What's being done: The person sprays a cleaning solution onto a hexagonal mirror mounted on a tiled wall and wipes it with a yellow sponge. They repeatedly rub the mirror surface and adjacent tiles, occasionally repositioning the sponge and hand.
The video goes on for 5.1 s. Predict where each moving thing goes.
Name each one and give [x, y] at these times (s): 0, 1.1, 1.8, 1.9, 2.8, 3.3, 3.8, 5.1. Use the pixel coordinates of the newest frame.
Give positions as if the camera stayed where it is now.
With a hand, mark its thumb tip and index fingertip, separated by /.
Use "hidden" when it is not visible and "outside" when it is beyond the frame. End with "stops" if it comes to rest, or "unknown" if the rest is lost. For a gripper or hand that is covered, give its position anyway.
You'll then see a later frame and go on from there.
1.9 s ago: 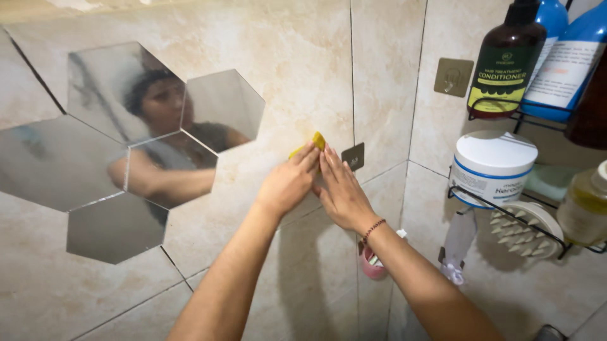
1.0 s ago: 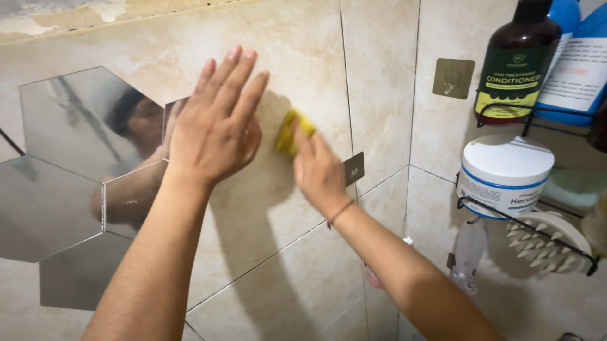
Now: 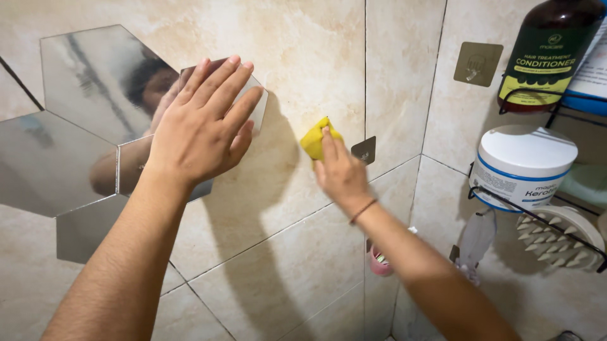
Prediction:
yellow sponge cloth: [320, 139] [322, 94] [307, 108] [343, 53] [330, 33] [257, 107] [282, 115] [203, 216]
left hand: [250, 121]/[258, 88] [221, 130]/[224, 93] [213, 135]/[218, 100] [211, 135]/[216, 101] [235, 143]/[245, 97] [253, 149]/[265, 104] [218, 161]/[225, 122] [112, 219]/[104, 172]
right hand: [320, 161]/[327, 133] [325, 110]/[332, 91] [319, 117]/[319, 100] [331, 63]/[342, 46] [342, 56]/[343, 23] [283, 119]/[281, 93] [284, 132]/[297, 95] [207, 233]/[218, 205]

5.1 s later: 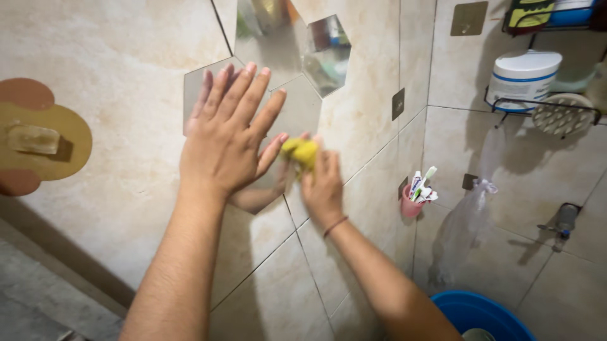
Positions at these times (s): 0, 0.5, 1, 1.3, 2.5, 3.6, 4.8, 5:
yellow sponge cloth: [304, 154] [286, 188] [304, 142] [298, 153] [237, 220] [313, 139] [327, 94] [285, 130]
left hand: [285, 135]/[281, 91] [285, 150]/[277, 110] [303, 187]/[317, 160] [299, 190]/[300, 175] [240, 256]/[238, 240] [321, 170]/[322, 156] [250, 162]/[244, 139] [229, 162]/[223, 140]
right hand: [308, 171]/[320, 139] [281, 206]/[290, 174] [321, 171]/[326, 136] [309, 189]/[300, 161] [252, 242]/[235, 222] [325, 165]/[319, 142] [324, 119]/[333, 90] [289, 137]/[290, 113]

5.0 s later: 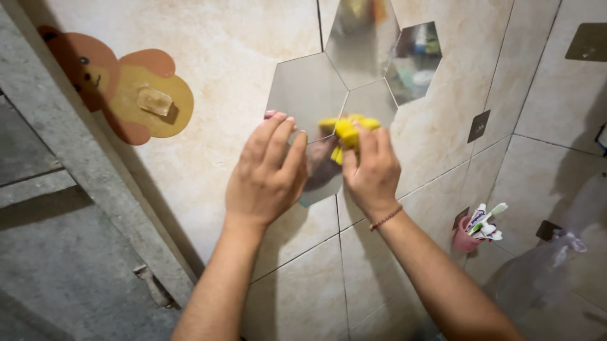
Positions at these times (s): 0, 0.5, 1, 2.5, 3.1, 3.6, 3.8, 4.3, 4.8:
yellow sponge cloth: [355, 132] [368, 112] [373, 114] [347, 128] [371, 123] [375, 109] [378, 127] [362, 88] [371, 115]
left hand: [299, 152]/[300, 130] [305, 159]/[302, 130] [304, 164]/[302, 134] [311, 164]/[314, 132] [362, 143]/[367, 129] [376, 139]/[368, 109] [367, 139]/[366, 124] [355, 117]/[349, 98] [355, 138]/[356, 132]
right hand: [357, 140]/[365, 117] [364, 108]/[378, 98] [360, 112]/[382, 99] [358, 140]/[363, 110] [406, 203]/[403, 188] [425, 182]/[415, 157] [432, 183]/[420, 157] [431, 189]/[417, 163] [403, 186]/[401, 152]

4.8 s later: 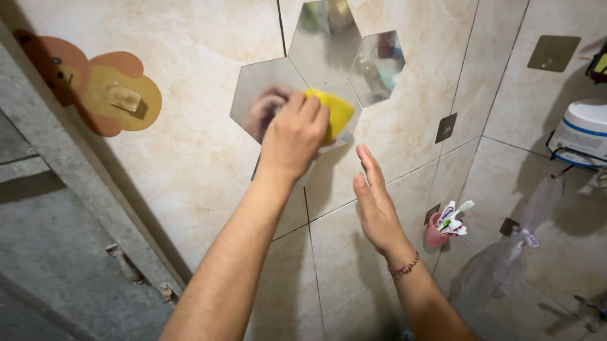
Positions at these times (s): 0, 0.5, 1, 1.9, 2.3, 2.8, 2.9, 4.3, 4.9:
yellow sponge cloth: [331, 114] [320, 107] [359, 76] [305, 129] [311, 108] [314, 83] [280, 129] [288, 16] [257, 221]
left hand: [317, 135]/[317, 129] [272, 139]/[279, 103] [253, 144]/[253, 104] [250, 144]/[252, 102] [252, 145]/[255, 102] [266, 161]/[258, 106] [271, 165]/[260, 106] [255, 169]/[204, 87] [253, 175]/[192, 82]
right hand: [357, 178]/[358, 148] [325, 128]/[328, 101] [352, 84]/[365, 71] [321, 138]/[323, 113] [312, 126]/[322, 103] [311, 102]/[321, 81] [284, 148]/[283, 121] [287, 41]/[289, 8] [267, 230]/[252, 224]

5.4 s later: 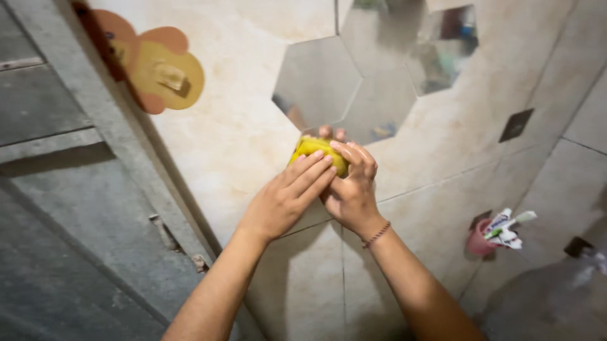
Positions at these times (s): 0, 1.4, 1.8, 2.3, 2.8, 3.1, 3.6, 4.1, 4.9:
yellow sponge cloth: [321, 156] [442, 165] [421, 128] [384, 151] [368, 163] [349, 172] [333, 172] [310, 193] [317, 178]
left hand: [314, 192]/[333, 168] [435, 173]/[443, 163] [405, 156]/[418, 139] [366, 174]/[377, 158] [355, 177]/[367, 164] [317, 199]/[329, 168] [287, 176]/[289, 142] [280, 171]/[286, 140] [288, 177]/[286, 139]
right hand: [322, 183]/[321, 169] [520, 215]/[504, 196] [511, 219]/[491, 199] [467, 234]/[451, 212] [366, 203]/[379, 169] [357, 187]/[367, 166] [336, 179]/[350, 173] [315, 200]/[325, 185] [314, 196]/[323, 186]

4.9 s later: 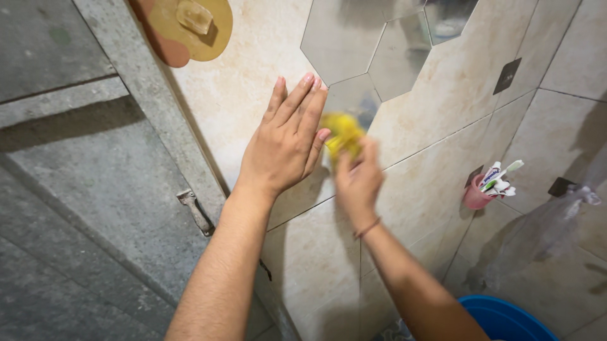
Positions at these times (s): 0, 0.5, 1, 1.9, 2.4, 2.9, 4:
yellow sponge cloth: [343, 136] [341, 142] [321, 172] [341, 145] [307, 181] [418, 114] [338, 144]
right hand: [342, 156]/[351, 145] [341, 159]/[351, 145] [324, 175]/[331, 156] [343, 157]/[353, 139] [311, 186]/[315, 167] [411, 116]/[421, 111] [339, 167]/[345, 145]

